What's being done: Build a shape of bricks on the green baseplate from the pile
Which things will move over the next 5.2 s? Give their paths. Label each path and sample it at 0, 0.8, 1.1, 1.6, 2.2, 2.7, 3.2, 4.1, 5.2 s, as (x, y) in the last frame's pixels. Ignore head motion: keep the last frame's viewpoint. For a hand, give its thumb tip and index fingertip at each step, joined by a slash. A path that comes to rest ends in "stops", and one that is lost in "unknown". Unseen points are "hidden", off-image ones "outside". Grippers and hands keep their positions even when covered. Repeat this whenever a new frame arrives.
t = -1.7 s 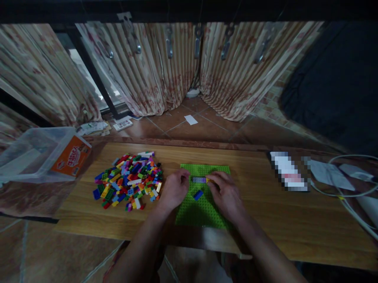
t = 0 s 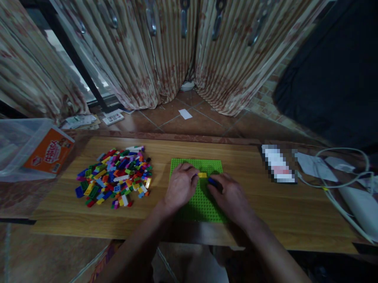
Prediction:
dark blue brick: (213, 182) (208, 180) (205, 181) stops
left hand: (198, 176)/(201, 176) (196, 181)/(199, 182) (197, 183)/(199, 185) (197, 184)/(199, 184) (198, 186)/(200, 184) (203, 192)/(205, 181) (203, 191)/(204, 182) (200, 181)/(199, 168) (204, 184)/(205, 175)
right hand: (211, 185)/(208, 180) (210, 183)/(208, 178) (204, 184)/(206, 181) (213, 177)/(210, 179) (208, 180)/(208, 185) (208, 180)/(207, 183) (206, 180)/(206, 183) (218, 175)/(215, 178) (209, 178)/(206, 181)

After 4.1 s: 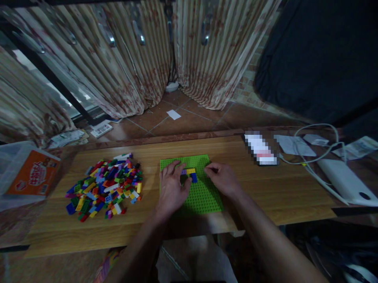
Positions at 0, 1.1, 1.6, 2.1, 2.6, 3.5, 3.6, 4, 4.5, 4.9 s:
left hand: (188, 178)/(186, 165) (193, 180)/(193, 172) (193, 182)/(193, 173) (184, 178)/(188, 170) (168, 174)/(173, 164) (107, 187)/(119, 177) (109, 186)/(119, 177) (89, 182)/(96, 168) (88, 198)/(94, 187) (96, 196)/(99, 192)
right hand: (205, 169)/(203, 173) (198, 173)/(195, 177) (197, 174)/(196, 179) (194, 176)/(198, 175) (179, 194)/(181, 196) (175, 188)/(180, 193) (175, 187)/(179, 193) (165, 197)/(165, 203) (159, 202)/(160, 207) (160, 201)/(161, 205)

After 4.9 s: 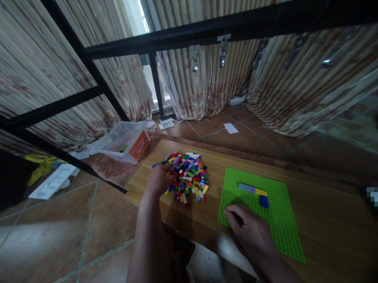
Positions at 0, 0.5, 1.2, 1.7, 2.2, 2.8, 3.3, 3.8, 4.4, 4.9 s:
small orange brick: hidden (172, 171) (246, 195) (273, 211) (266, 207) (267, 207) (266, 207) (267, 207) (265, 207) (235, 192)
left hand: (173, 176)/(174, 174) (178, 171)/(177, 173) (247, 200)/(247, 200) (248, 205)/(253, 208) (254, 204)/(256, 207) (256, 205)/(256, 208) (258, 206)/(259, 208) (260, 208)/(260, 210) (260, 210)/(261, 209) (235, 195)/(232, 193)
right hand: (227, 211)/(224, 215) (229, 210)/(226, 215) (249, 199)/(243, 194) (275, 215)/(269, 210) (270, 211)/(264, 202) (278, 207)/(271, 210) (274, 208)/(267, 211) (273, 208)/(266, 211) (269, 209)/(263, 211) (254, 205)/(251, 203)

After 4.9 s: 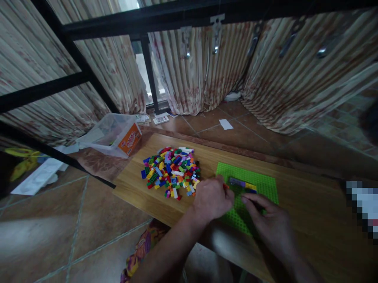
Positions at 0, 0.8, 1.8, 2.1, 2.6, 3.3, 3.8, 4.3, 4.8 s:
small orange brick: (225, 187) (208, 175) stops
yellow brick: hidden hidden hidden hidden (238, 193) (195, 164) (220, 189) (257, 205) (255, 201)
small pink brick: hidden hidden hidden hidden (224, 193) (192, 156) (197, 159) (201, 162) (201, 162)
left hand: (225, 190)/(223, 188) (186, 168)/(184, 164) (162, 167)/(165, 163) (165, 161)/(164, 158) (237, 189)/(233, 188) (195, 162)/(193, 160) (221, 187)/(222, 183) (253, 199)/(260, 204) (247, 200)/(254, 200)
right hand: (243, 200)/(240, 198) (233, 200)/(230, 198) (209, 217)/(203, 219) (217, 210)/(211, 211) (235, 195)/(231, 189) (203, 191)/(199, 192) (221, 194)/(218, 187) (256, 209)/(255, 209) (258, 207)/(253, 210)

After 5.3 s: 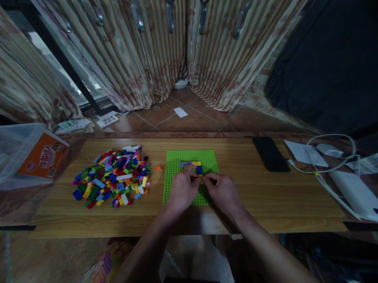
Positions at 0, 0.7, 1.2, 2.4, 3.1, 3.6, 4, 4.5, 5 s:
left hand: (196, 179)/(199, 169) (197, 180)/(198, 171) (198, 180)/(198, 172) (183, 166)/(183, 165) (156, 159)/(159, 158) (117, 164)/(122, 160) (118, 168)/(119, 163) (117, 170)/(120, 163) (111, 161)/(117, 159)
right hand: (205, 177)/(202, 182) (205, 176)/(202, 181) (203, 175)/(201, 179) (209, 164)/(209, 172) (196, 169)/(196, 167) (197, 170)/(197, 168) (192, 174)/(192, 171) (191, 174)/(190, 173) (189, 171)/(188, 171)

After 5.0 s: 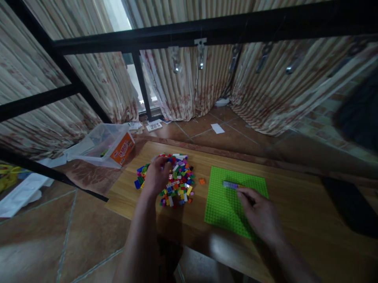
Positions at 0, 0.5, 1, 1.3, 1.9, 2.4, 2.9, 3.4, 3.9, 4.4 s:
red brick: (167, 160) (234, 182) (234, 188) (233, 186) (226, 187) (221, 187) (207, 180) stops
lime green brick: hidden (228, 191) (226, 195) (223, 192) (221, 198) (218, 195) hidden hidden hidden (198, 183)
small purple brick: hidden hidden hidden hidden hidden (225, 186) (202, 192) stops
blue brick: hidden (227, 182) (224, 184) (222, 183) hidden hidden (198, 179) (195, 176) (210, 179) (239, 197)
left hand: (171, 163)/(173, 163) (234, 187)/(231, 190) (233, 189)/(228, 192) (226, 183)/(225, 185) (228, 187)/(226, 193) (222, 183)/(220, 189) (202, 179)/(203, 181) (203, 176)/(203, 174) (211, 175)/(217, 176) (228, 196)/(231, 194)
right hand: (239, 193)/(235, 192) (232, 184)/(230, 184) (233, 187)/(230, 187) (233, 186)/(229, 184) (225, 193)/(220, 190) (225, 190)/(221, 185) (206, 197)/(201, 194) (208, 195)/(203, 193) (227, 188)/(223, 179) (238, 202)/(236, 192)

